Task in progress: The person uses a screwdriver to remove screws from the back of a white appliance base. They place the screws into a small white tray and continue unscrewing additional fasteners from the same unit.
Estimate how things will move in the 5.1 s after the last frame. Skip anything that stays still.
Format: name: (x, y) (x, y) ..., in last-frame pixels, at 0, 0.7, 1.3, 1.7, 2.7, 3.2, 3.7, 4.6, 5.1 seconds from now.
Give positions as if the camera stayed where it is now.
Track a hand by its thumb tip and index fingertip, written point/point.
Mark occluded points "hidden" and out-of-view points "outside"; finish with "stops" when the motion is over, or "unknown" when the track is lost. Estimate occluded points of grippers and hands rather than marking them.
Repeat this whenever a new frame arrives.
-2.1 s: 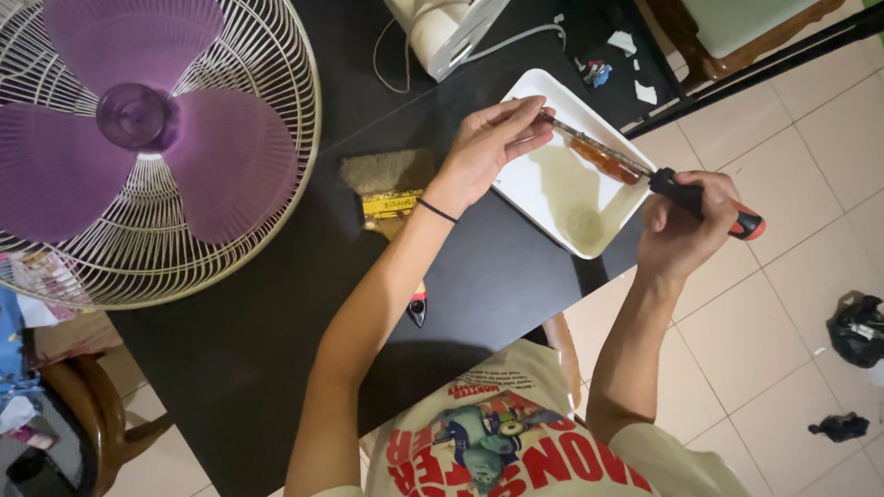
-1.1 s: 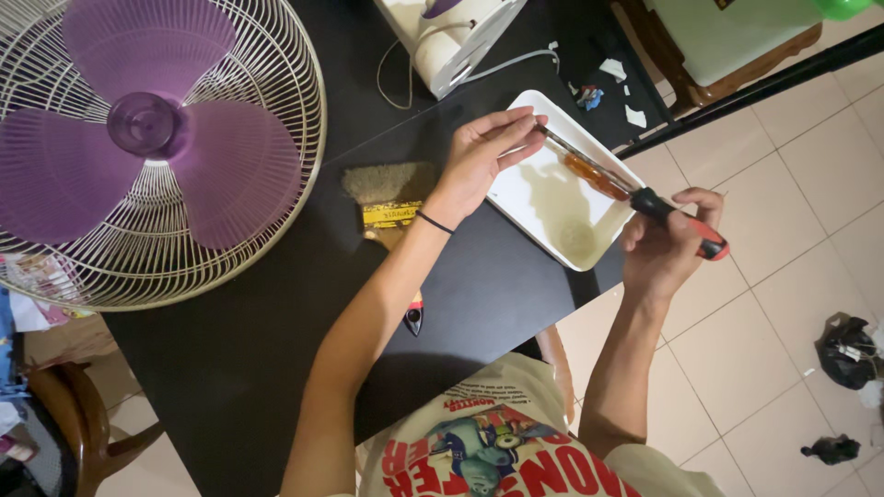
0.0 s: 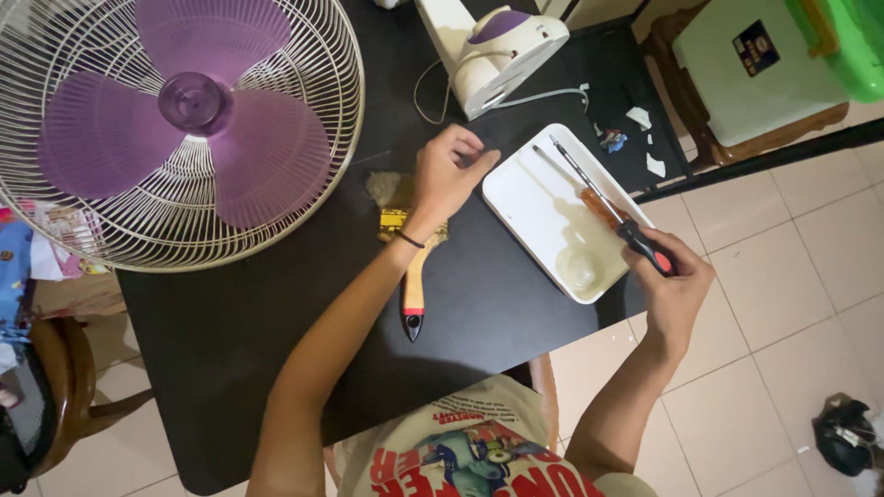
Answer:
black and red screwdriver: (622, 225) (611, 220) (571, 190) (577, 172) (551, 160) (548, 141) (552, 117) (581, 103) (554, 126)
white fan base housing: (495, 52) (476, 30) (464, 2) outside (483, 6) (482, 2) (482, 0) outside outside
left hand: (498, 155)/(478, 142) (477, 68)/(436, 27) (450, 21)/outside (475, 52)/outside (480, 52)/outside (488, 46)/outside (486, 31)/outside (486, 38)/outside (478, 40)/outside
right hand: (629, 251)/(639, 233) (619, 248)/(630, 226) (580, 220)/(591, 197) (582, 208)/(592, 183) (563, 191)/(568, 172) (555, 174)/(573, 147) (573, 163)/(587, 129) (604, 143)/(615, 117) (570, 161)/(585, 134)

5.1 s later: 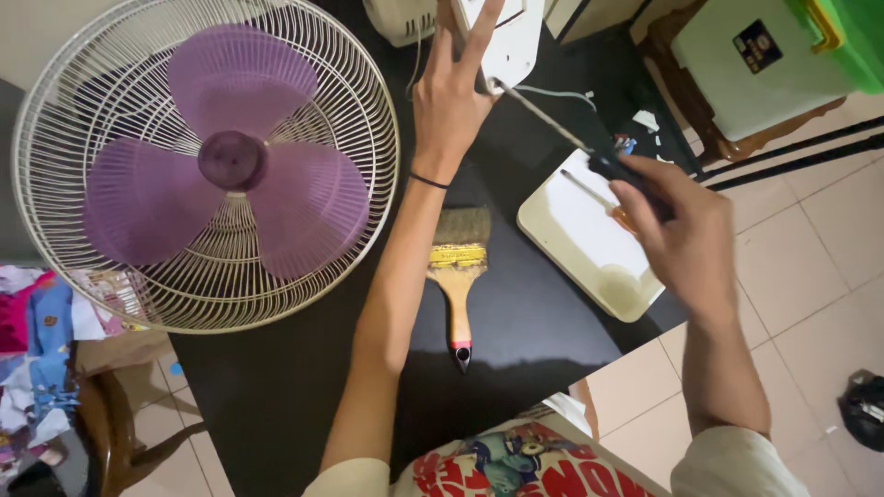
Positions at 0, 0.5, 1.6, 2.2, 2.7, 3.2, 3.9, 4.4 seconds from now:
black and red screwdriver: (593, 156) (599, 164) (592, 153) (605, 145) (607, 144) (603, 141) stops
right hand: (611, 189)/(623, 161) (621, 193)/(637, 167) (609, 179)/(623, 159) (629, 181)/(650, 151) (641, 196)/(668, 170) (672, 167)/(674, 156) (646, 179)/(668, 155) (657, 169)/(657, 160)

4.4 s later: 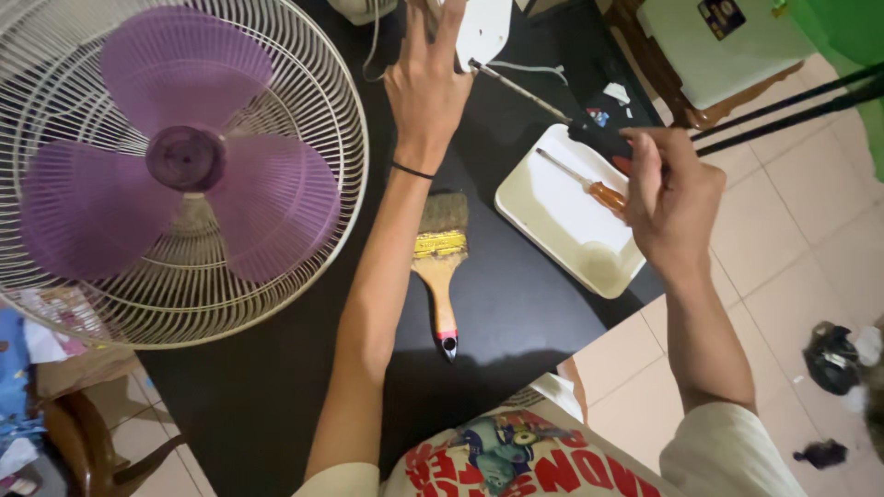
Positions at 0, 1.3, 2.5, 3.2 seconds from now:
white fan base housing: (475, 29) (472, 19) outside (469, 12)
right hand: (635, 149)/(634, 139) (632, 145)/(664, 106) (598, 154)/(614, 126) (590, 175)/(603, 136)

